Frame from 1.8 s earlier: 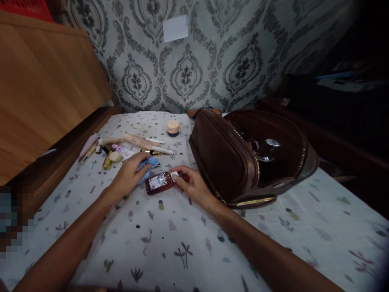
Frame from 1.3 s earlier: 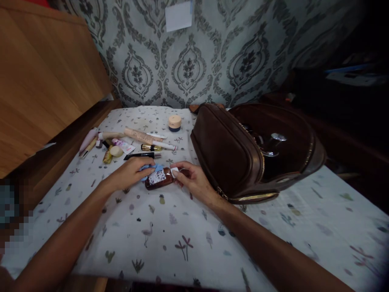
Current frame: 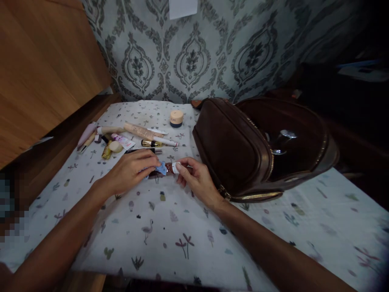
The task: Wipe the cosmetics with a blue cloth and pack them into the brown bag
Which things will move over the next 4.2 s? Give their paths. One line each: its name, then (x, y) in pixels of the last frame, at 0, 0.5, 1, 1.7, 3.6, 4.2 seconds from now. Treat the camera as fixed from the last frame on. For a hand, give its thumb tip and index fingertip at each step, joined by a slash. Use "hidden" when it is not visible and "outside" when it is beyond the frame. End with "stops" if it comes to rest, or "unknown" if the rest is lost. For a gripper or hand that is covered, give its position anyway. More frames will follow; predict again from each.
blue cloth: (160, 169) (164, 167) (162, 168) (166, 171) (229, 169) (254, 241)
red bottle with white cap: (164, 170) (171, 169) (173, 167) (176, 164) (366, 94) (323, 158)
left hand: (156, 165)/(160, 167) (160, 168)/(170, 168) (164, 170)/(171, 169) (167, 175)/(174, 175) (289, 146)/(276, 140) (278, 213)/(288, 189)
right hand: (174, 164)/(175, 168) (173, 170)/(172, 163) (177, 162)/(182, 169) (178, 162)/(183, 166) unknown

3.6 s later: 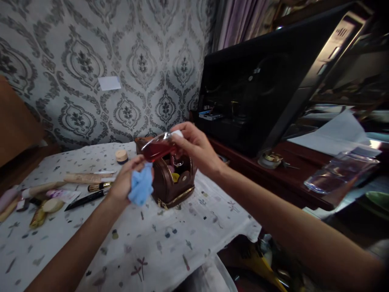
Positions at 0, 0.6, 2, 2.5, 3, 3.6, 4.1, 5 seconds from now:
blue cloth: (141, 185) (173, 225) (172, 227) (173, 225) (174, 226) (175, 228) (164, 165) (162, 163)
red bottle with white cap: (160, 146) (183, 164) (184, 171) (184, 170) (184, 170) (187, 168) stops
brown leather bag: (170, 174) (165, 168) (162, 168) (163, 167) (164, 167) (164, 167) (170, 173) (169, 175)
left hand: (157, 165)/(160, 162) (179, 200)/(184, 185) (178, 204)/(183, 185) (178, 203)/(184, 186) (179, 204)/(183, 186) (178, 207)/(183, 187) (168, 156)/(164, 153) (179, 155)/(170, 159)
right hand: (171, 136)/(173, 136) (184, 159)/(182, 163) (183, 169)/(180, 164) (185, 170)/(180, 166) (183, 171)/(181, 158) (188, 173)/(180, 149) (183, 175)/(191, 164) (184, 178)/(189, 167)

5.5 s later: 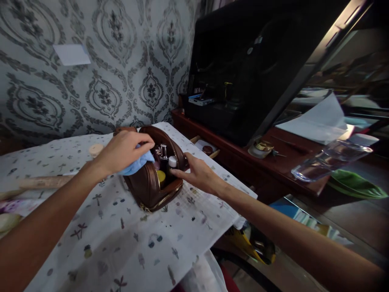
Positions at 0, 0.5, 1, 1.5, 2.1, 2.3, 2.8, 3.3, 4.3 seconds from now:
blue cloth: (137, 165) (134, 178) (131, 181) (136, 182) (141, 182) (141, 185) (140, 180) stops
brown leather bag: (154, 174) (154, 172) (154, 172) (153, 173) (152, 173) (154, 173) (154, 173) (155, 170) (158, 163)
left hand: (154, 144)/(152, 150) (140, 159)/(147, 159) (137, 159)/(144, 159) unknown
right hand: (171, 170)/(179, 162) (157, 152)/(162, 130) (160, 151)/(161, 132) (173, 154)/(180, 142) (181, 167)/(175, 161) (181, 167)/(175, 161) (176, 182)/(170, 166) (180, 196)/(170, 186) (151, 179)/(151, 186)

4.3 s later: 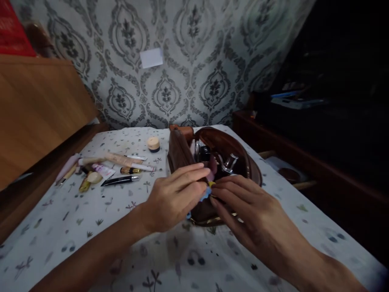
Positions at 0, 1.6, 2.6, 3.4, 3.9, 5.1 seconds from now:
blue cloth: (204, 195) (103, 193) hidden (85, 220) hidden (120, 203)
small black and gold jar: hidden hidden hidden (103, 190) (116, 202) (131, 203)
left hand: (200, 191)/(209, 191) (94, 173)/(97, 174) unknown
right hand: (215, 197)/(210, 204) (155, 234)/(142, 231) (144, 226)/(134, 231) (144, 225)/(135, 231) (136, 225)/(128, 216) (125, 213)/(131, 196)

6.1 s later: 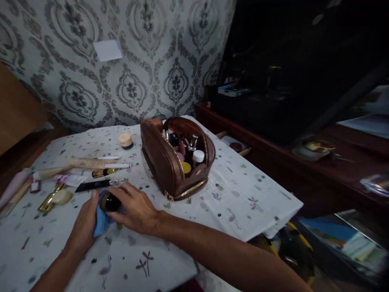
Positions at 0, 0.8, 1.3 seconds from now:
blue cloth: (101, 217) (118, 183) (164, 159)
small black and gold jar: (111, 202) (136, 173) (197, 131)
left hand: (110, 201)/(114, 193) (126, 173)/(125, 166) (166, 168)/(182, 159)
right hand: (105, 214)/(106, 189) (134, 182)/(134, 169) (190, 139)/(195, 123)

